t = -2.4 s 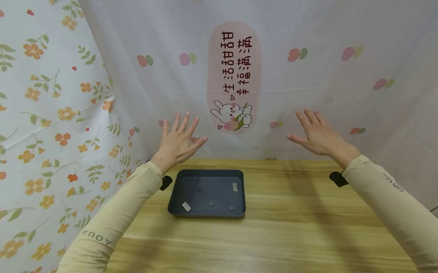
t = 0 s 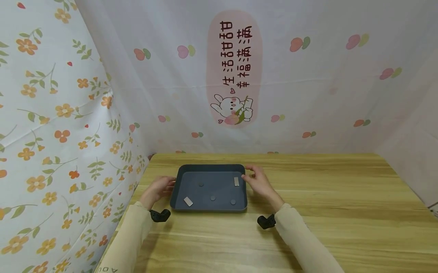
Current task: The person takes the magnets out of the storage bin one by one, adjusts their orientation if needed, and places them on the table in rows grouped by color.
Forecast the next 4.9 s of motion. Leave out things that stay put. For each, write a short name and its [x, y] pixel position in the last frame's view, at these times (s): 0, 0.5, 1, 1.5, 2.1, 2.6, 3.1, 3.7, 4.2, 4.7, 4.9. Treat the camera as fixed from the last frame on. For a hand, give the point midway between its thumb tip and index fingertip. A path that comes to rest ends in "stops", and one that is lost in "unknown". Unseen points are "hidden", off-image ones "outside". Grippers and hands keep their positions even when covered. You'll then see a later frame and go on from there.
right hand: [246, 172] [241, 177] [239, 179] [239, 179] [238, 180] [238, 180] [238, 181] [238, 182] stops

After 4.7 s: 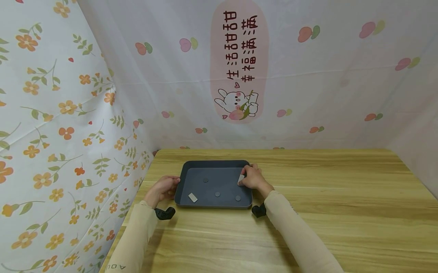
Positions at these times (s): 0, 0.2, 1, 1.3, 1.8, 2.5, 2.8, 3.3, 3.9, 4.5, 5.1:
silver rectangular magnet: [241, 179] [241, 179] [242, 177] [242, 178] [243, 177] [243, 179] [243, 180] [243, 175] [246, 168] [253, 166] [260, 168]
right hand: [243, 181] [243, 181] [243, 179] [243, 179] [244, 180] [244, 183] [244, 183] [245, 179] [248, 171] [256, 168] [261, 169]

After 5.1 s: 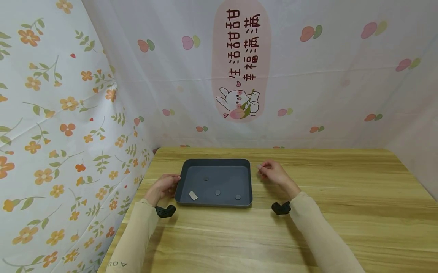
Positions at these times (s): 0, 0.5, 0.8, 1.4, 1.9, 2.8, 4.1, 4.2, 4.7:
silver rectangular magnet: [260, 167] [266, 167] [271, 166] [274, 166] [274, 168] [259, 176] [264, 174] stops
right hand: [262, 168] [267, 168] [270, 167] [273, 168] [274, 170] [264, 177] [268, 176] stops

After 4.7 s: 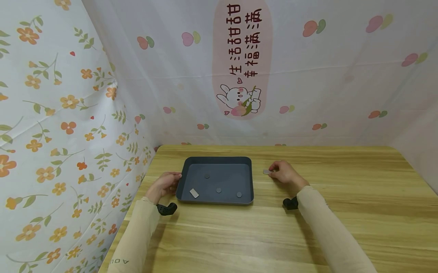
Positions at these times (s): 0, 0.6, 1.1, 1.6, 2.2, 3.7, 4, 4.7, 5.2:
right hand: [272, 173] [271, 170] [258, 159] [237, 157] [215, 165] [196, 195] [196, 195] [199, 196] [200, 197]

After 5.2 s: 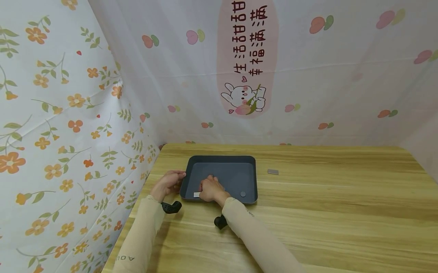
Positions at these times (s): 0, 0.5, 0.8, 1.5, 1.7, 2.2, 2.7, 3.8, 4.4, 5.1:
silver rectangular magnet: [198, 195] [197, 195] [196, 196] [196, 196] [197, 196] [198, 193] [203, 187] [219, 170] [233, 165] [248, 160]
right hand: [204, 196] [204, 196] [202, 198] [200, 198] [200, 198] [201, 196] [204, 190] [220, 173] [233, 166] [249, 160]

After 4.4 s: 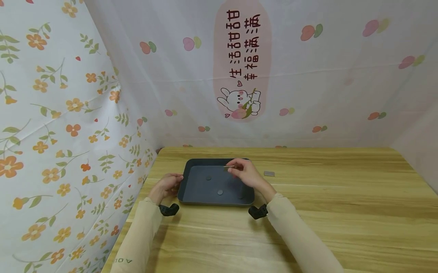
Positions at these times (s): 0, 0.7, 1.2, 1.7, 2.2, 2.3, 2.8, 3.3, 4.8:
silver rectangular magnet: [229, 167] [245, 162] [257, 160] [267, 160] [277, 161] [279, 161] [286, 162] [293, 165] [297, 173]
right hand: [229, 168] [245, 162] [257, 161] [267, 160] [277, 162] [279, 162] [287, 164] [293, 166] [298, 176]

